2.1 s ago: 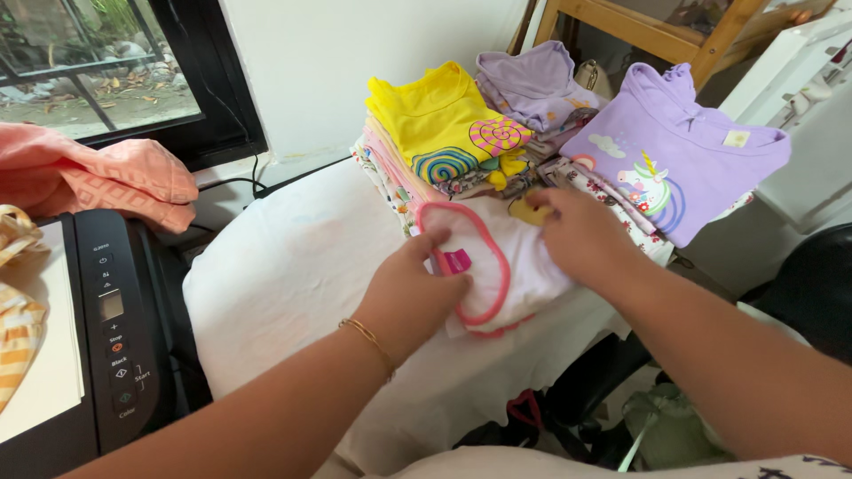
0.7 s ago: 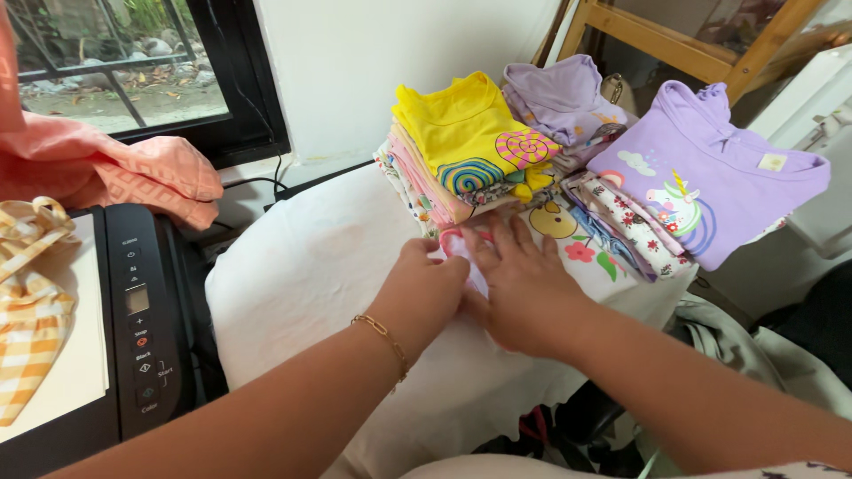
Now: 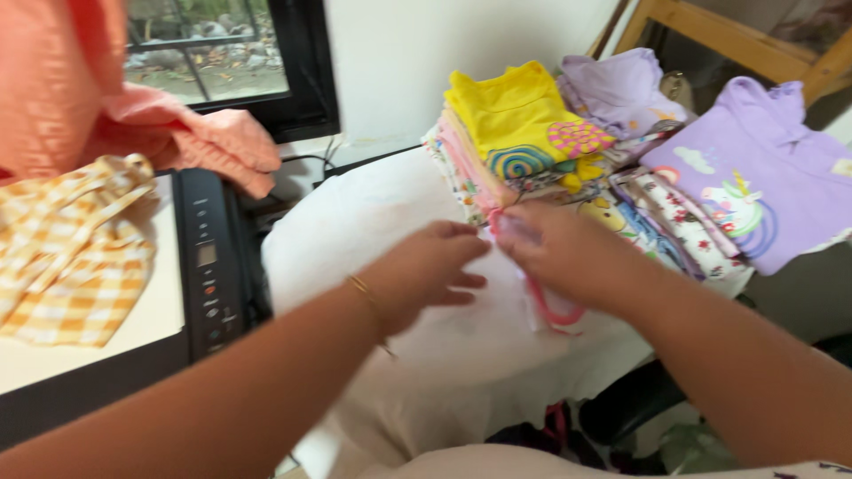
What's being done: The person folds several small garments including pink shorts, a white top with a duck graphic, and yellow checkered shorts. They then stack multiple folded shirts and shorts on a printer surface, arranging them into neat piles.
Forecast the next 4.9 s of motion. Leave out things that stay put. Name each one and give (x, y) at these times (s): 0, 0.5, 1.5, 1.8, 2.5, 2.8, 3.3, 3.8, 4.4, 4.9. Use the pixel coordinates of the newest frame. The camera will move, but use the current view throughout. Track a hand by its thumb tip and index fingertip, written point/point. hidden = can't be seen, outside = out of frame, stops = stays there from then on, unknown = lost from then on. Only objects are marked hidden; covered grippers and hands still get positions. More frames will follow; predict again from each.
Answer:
white duck top with pink trim: (586, 253) (526, 260) stops
yellow checkered garment: (73, 259) (69, 293) (205, 271) (271, 227) (393, 219) (389, 199) (395, 145) (422, 204) (364, 152) (396, 203)
left hand: (481, 246)/(483, 241) (145, 209)/(120, 179) (279, 75)/(284, 61) (281, 53)/(268, 46) (400, 155)/(395, 83) (420, 74)/(404, 77) outside (316, 125)/(316, 102) outside (272, 65)/(297, 88)
right hand: (502, 241)/(505, 218) (394, 227)/(395, 221) (323, 185)/(324, 118) (430, 149)/(423, 128) (443, 130)/(422, 117) (463, 165)/(452, 147) (604, 36)/(550, 15) (495, 65)/(464, 55) (519, 170)/(505, 168) (503, 111)/(475, 119)

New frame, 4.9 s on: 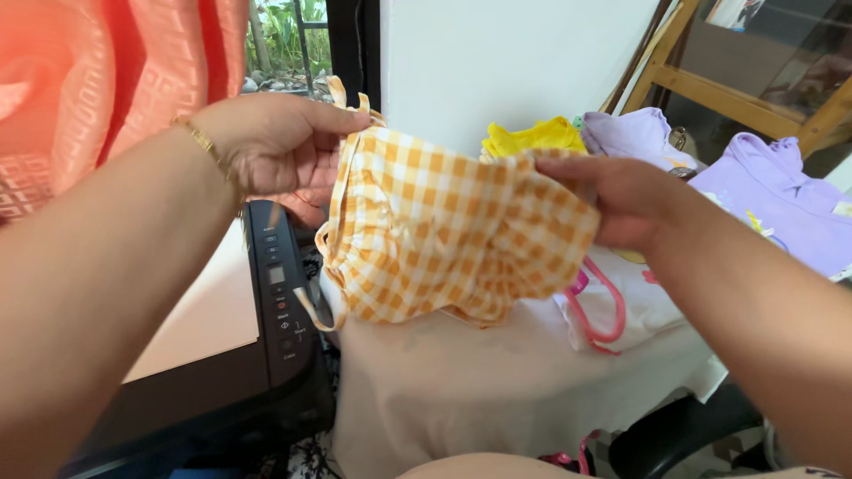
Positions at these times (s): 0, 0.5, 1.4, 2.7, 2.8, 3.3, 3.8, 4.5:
yellow checkered garment: (453, 233) (465, 128) (447, 271) (442, 274) (436, 277) (436, 278) (431, 284) (443, 291)
left hand: (362, 116)/(378, 135) (333, 118)/(335, 137) (366, 307)/(356, 313) (390, 200)/(379, 205) (399, 208)/(382, 212) (392, 213)/(382, 198) (355, 241)/(339, 230) (340, 269)/(354, 267)
right hand: (545, 160)/(518, 167) (580, 120)/(550, 98) (535, 304)/(550, 302) (480, 226)/(473, 212) (466, 214)/(457, 198) (445, 211)/(442, 193) (500, 226)/(494, 209) (522, 277)/(509, 269)

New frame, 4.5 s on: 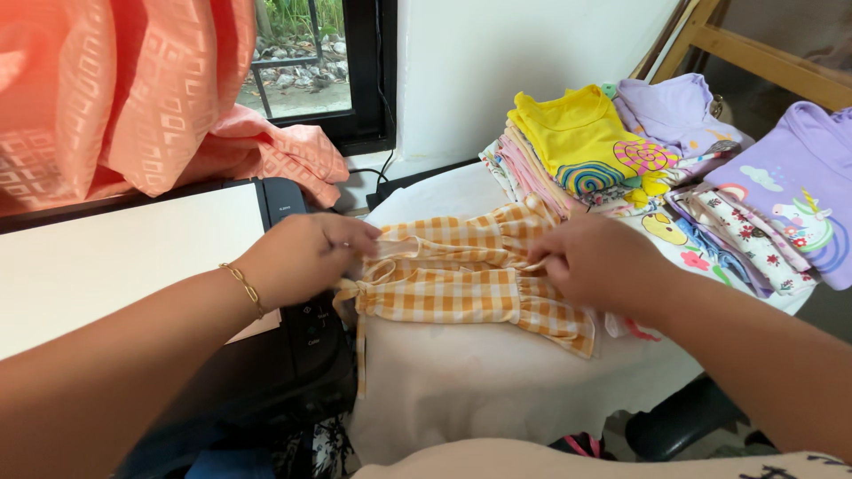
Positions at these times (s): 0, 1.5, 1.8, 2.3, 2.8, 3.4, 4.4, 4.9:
yellow checkered garment: (466, 275) (445, 265) (428, 270) (485, 283) (461, 278) (455, 302) stops
clothes stack with yellow lollipop shirt: (583, 144) (583, 144) (583, 144) (583, 144) (583, 144) (583, 144) (601, 139) (613, 138)
left hand: (359, 252)/(374, 249) (364, 216)/(348, 208) (399, 211)/(395, 196) (455, 198)/(446, 190) (449, 275)/(450, 230) (463, 251)/(449, 229) (596, 212)/(578, 174) (589, 173)/(563, 155)
right hand: (550, 261)/(536, 253) (441, 221)/(434, 205) (472, 202)/(442, 207) (515, 224)/(495, 232) (458, 271)/(463, 226) (518, 232)/(506, 221) (649, 180)/(625, 183) (634, 204)/(602, 204)

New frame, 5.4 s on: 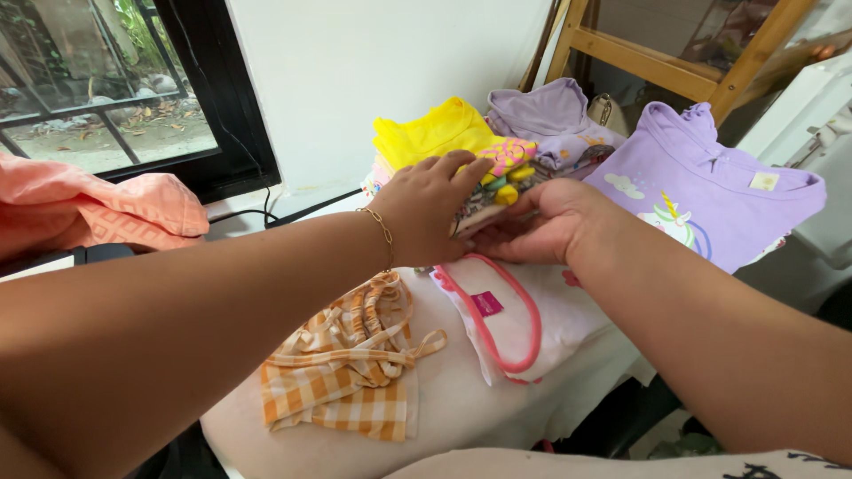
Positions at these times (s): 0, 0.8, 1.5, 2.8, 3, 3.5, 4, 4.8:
clothes stack with yellow lollipop shirt: (453, 153) (462, 141) (449, 134) outside outside (17, 301) (55, 301) (25, 317)
left hand: (465, 248)/(489, 158) (452, 188)/(455, 120) (428, 208)/(458, 124) outside outside outside/(6, 286) outside outside
right hand: (505, 206)/(479, 201) (490, 202)/(466, 194) (499, 122)/(449, 116) (12, 280)/outside outside/(7, 293) (23, 265)/outside (84, 225)/(140, 237) (68, 253)/(75, 214)

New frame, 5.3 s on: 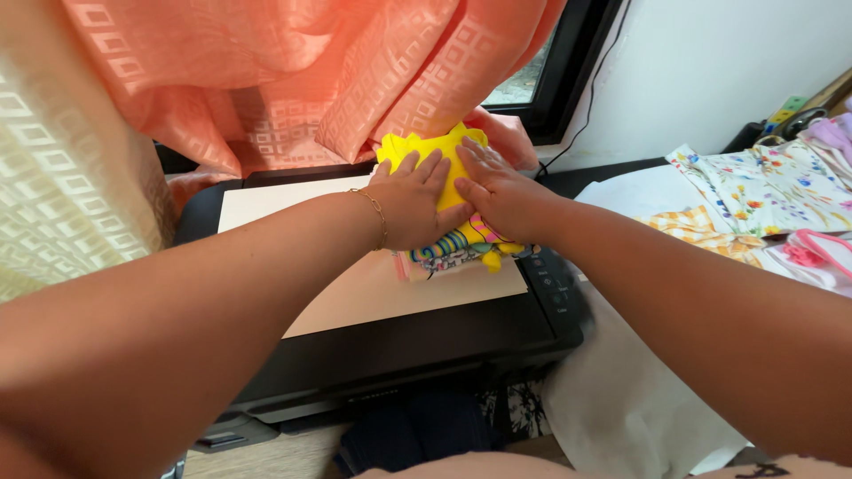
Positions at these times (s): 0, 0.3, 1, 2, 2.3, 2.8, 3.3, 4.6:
left hand: (470, 213)/(445, 160) (458, 174)/(466, 166) (627, 177)/(605, 165) outside outside outside outside outside
right hand: (463, 183)/(465, 150) (492, 149)/(476, 126) (754, 187)/(706, 180) outside outside outside outside outside

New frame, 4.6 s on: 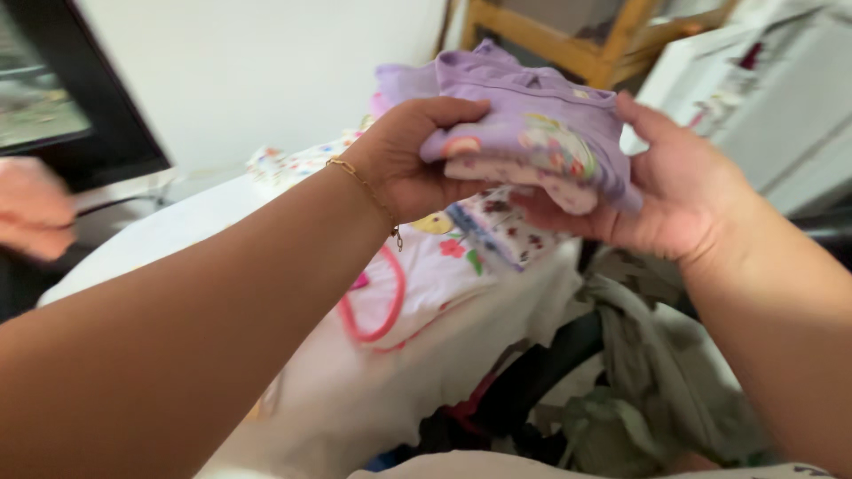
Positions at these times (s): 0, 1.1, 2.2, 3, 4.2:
clothes stack with purple unicorn shirt: (530, 130) outside outside outside hidden
left hand: (479, 103)/(498, 113) outside outside outside (399, 179)/(400, 159)
right hand: (626, 104)/(556, 145) outside outside outside (459, 222)/(487, 153)

